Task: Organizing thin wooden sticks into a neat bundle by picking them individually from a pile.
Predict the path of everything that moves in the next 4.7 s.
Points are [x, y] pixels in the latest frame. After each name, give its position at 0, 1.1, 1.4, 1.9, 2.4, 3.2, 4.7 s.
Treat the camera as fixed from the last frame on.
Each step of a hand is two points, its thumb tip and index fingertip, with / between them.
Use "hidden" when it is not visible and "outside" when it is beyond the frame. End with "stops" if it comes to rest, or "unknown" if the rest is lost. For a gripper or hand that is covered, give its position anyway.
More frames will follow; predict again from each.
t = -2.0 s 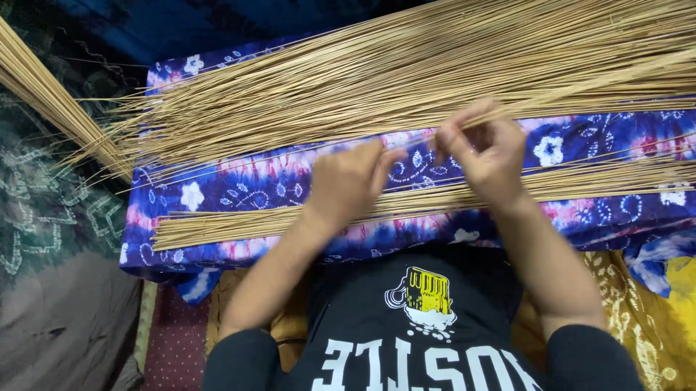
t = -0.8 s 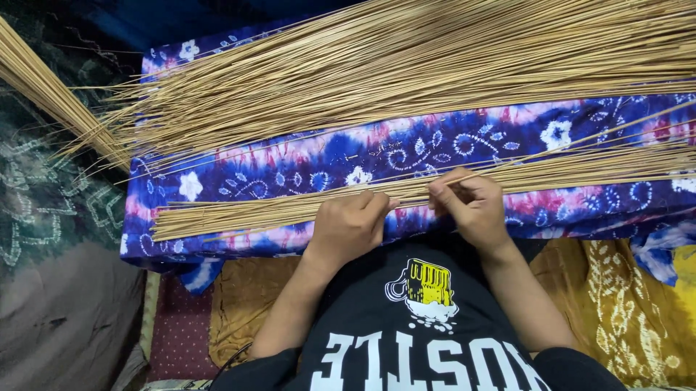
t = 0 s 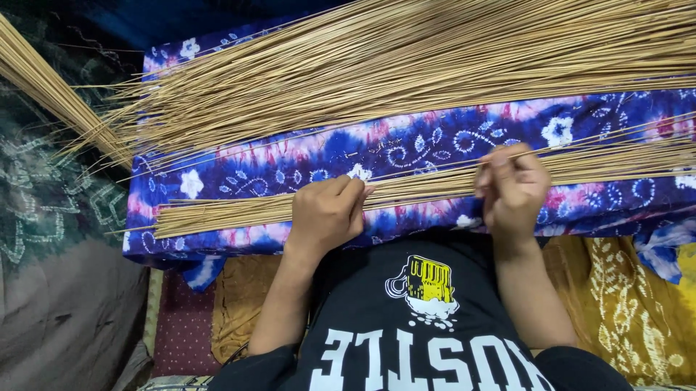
thin wooden stick: [435, 176] [385, 183] [399, 176] [371, 185] [388, 184] [337, 190] [389, 179]
left hand: [365, 188]/[357, 199] [379, 189]/[371, 200] [370, 188]/[362, 199] [378, 188]/[370, 200] [377, 188]/[368, 199] [386, 189]/[377, 199] [379, 181]/[378, 180]
right hand: [489, 154]/[478, 165] [495, 159]/[479, 171] [553, 151]/[534, 159] [485, 163]/[474, 174] [487, 162]/[474, 171] [445, 172]/[440, 177] [532, 148]/[548, 142]

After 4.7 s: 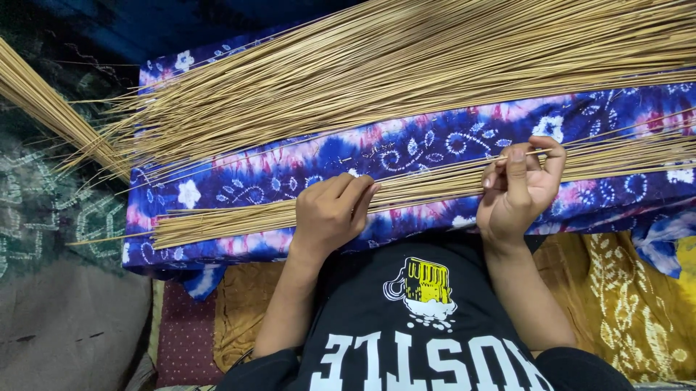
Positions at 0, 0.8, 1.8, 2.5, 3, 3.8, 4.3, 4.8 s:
thin wooden stick: [381, 184] [345, 191] [315, 203] [399, 180] [393, 183] [434, 186] [455, 183] [465, 176]
left hand: [371, 185]/[370, 185] [357, 184]/[352, 194] [377, 198]/[379, 196] [368, 191]/[373, 193] [372, 191]/[375, 194] [376, 197]/[379, 198] [374, 199]/[378, 201] [368, 198]/[374, 199]
right hand: [521, 148]/[537, 141] [550, 156]/[565, 149] [485, 160]/[490, 141] [497, 155]/[503, 148] [502, 155]/[505, 153] [473, 168]/[475, 166] [479, 164]/[478, 165] [499, 159]/[497, 160]

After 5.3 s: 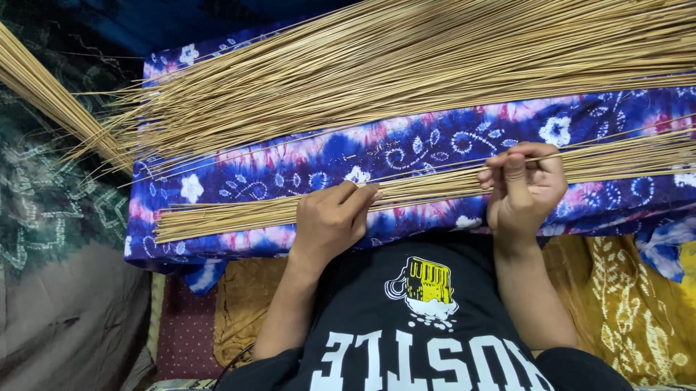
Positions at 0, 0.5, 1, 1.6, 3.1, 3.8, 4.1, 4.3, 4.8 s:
left hand: [369, 193]/[377, 193] [368, 191]/[374, 189] [373, 193]/[377, 193] [377, 200]/[377, 202] [377, 204]/[378, 202] [379, 193]/[379, 193] stops
right hand: [515, 154]/[514, 153] [519, 151]/[519, 153] [504, 159]/[506, 160] [481, 172]/[486, 175] [489, 157]/[507, 161] [473, 168]/[485, 155] [475, 166]/[484, 154] [474, 166]/[485, 154] [470, 165]/[481, 161]

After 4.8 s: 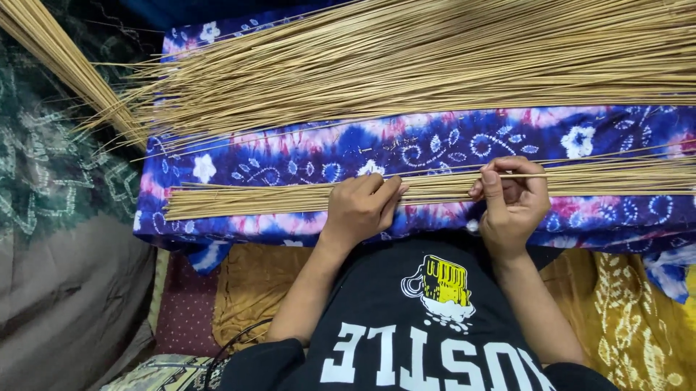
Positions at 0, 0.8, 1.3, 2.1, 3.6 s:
thin wooden stick: [478, 178] [480, 182] [488, 187] [478, 187] [396, 201]
left hand: [397, 187]/[396, 185] [394, 194]/[382, 196] [397, 201]/[377, 203] [388, 198]/[364, 212] [395, 204]/[376, 210]
right hand: [489, 169]/[501, 166] [464, 179]/[472, 178] [475, 180]/[473, 179] [495, 180]/[487, 172] [478, 182]/[476, 174]

